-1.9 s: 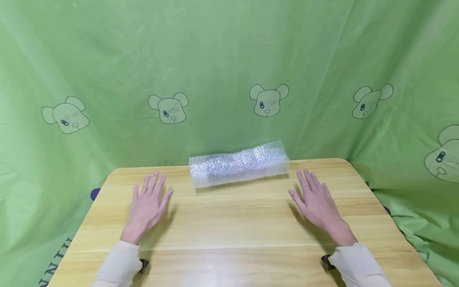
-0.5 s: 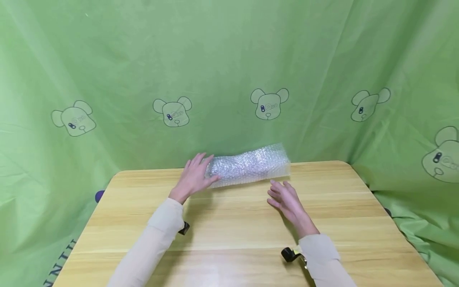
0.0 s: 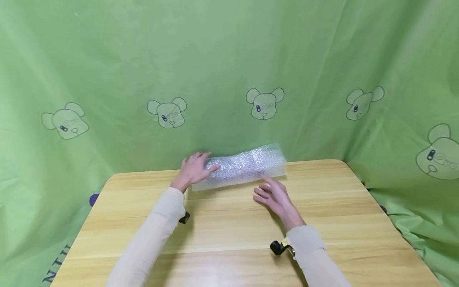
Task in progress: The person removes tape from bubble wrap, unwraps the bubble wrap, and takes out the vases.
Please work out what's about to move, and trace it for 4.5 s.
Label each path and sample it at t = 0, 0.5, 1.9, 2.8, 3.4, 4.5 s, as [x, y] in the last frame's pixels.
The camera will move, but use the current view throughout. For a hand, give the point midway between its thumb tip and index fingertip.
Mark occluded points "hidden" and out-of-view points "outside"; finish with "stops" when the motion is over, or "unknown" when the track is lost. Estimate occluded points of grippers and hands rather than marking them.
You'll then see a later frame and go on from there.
clear bubble wrap sheet: [238, 167] [238, 168] [239, 177] [235, 193] [234, 202] [231, 207]
ribbed tinted glass vase: [236, 168] [236, 169] [238, 177] [235, 193] [233, 201] [231, 204]
left hand: [226, 158] [224, 156] [230, 171] [231, 194] [230, 200] [233, 208]
right hand: [276, 176] [267, 171] [268, 171] [265, 175] [259, 179] [247, 180]

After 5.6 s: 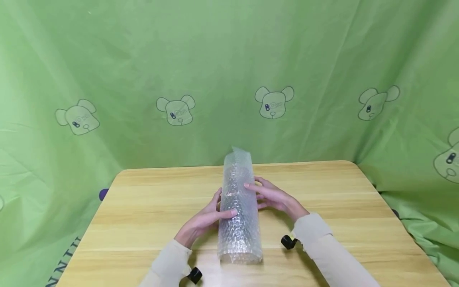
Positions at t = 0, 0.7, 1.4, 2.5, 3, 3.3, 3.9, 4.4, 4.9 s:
small strip of tape: [232, 194] [232, 195] [232, 194] [232, 195] [232, 195] [233, 195] [235, 194] [237, 193] [245, 192]
right hand: [260, 181] [262, 179] [241, 186] [239, 195] [241, 196] [241, 196] [244, 195] [247, 193] [254, 194]

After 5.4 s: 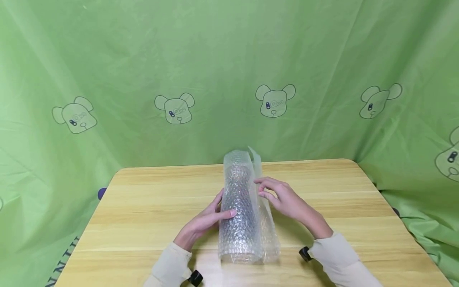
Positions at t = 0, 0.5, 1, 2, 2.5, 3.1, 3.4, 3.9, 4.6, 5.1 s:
ribbed tinted glass vase: [239, 205] [239, 205] [238, 204] [238, 204] [238, 204] [238, 204] [239, 203] [236, 203] [230, 203] [229, 203]
small strip of tape: [269, 192] [287, 198] [297, 197] [300, 203] hidden hidden hidden hidden hidden hidden
left hand: [241, 198] [240, 198] [240, 198] [240, 198] [240, 198] [239, 198] [239, 195] [243, 203] [238, 205] [239, 208]
right hand: [271, 195] [287, 197] [297, 198] [301, 204] [301, 194] [284, 207] [282, 213] [283, 216] stops

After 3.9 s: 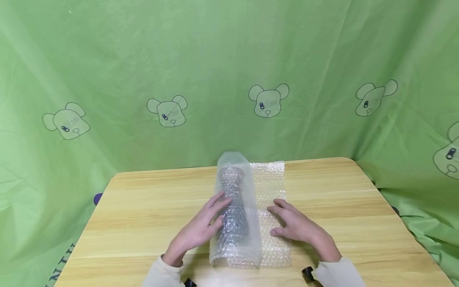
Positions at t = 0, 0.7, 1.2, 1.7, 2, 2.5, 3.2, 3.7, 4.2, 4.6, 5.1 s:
clear bubble wrap sheet: [249, 210] [245, 210] [244, 210] [242, 210] [237, 210] [231, 210] [226, 211] [225, 211] stops
ribbed tinted glass vase: [232, 206] [225, 206] stops
left hand: [238, 206] [233, 208] [234, 210] [226, 204] [212, 200] [199, 203] [177, 211] [168, 216] [164, 216] [162, 219] [184, 215]

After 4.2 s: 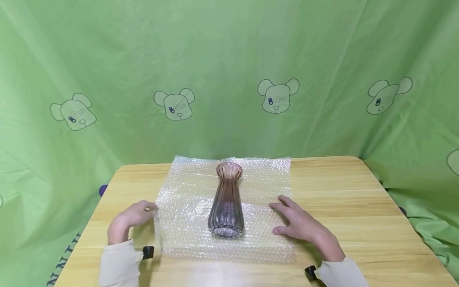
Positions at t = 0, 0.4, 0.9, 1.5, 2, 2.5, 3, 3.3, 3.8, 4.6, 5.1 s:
ribbed tinted glass vase: [228, 201] [228, 201] [228, 201] [228, 201] [228, 201] [228, 201] [228, 201] [228, 201] [228, 201] [230, 201] [235, 187]
left hand: [169, 209] [167, 213] [189, 209] [196, 215] [197, 217] [197, 216] [197, 216] [198, 214] [201, 211] [201, 212] [205, 218]
right hand: [282, 216] [282, 216] [283, 216] [284, 216] [284, 216] [283, 209] [256, 180] [249, 176] [238, 182] [239, 180] [249, 164]

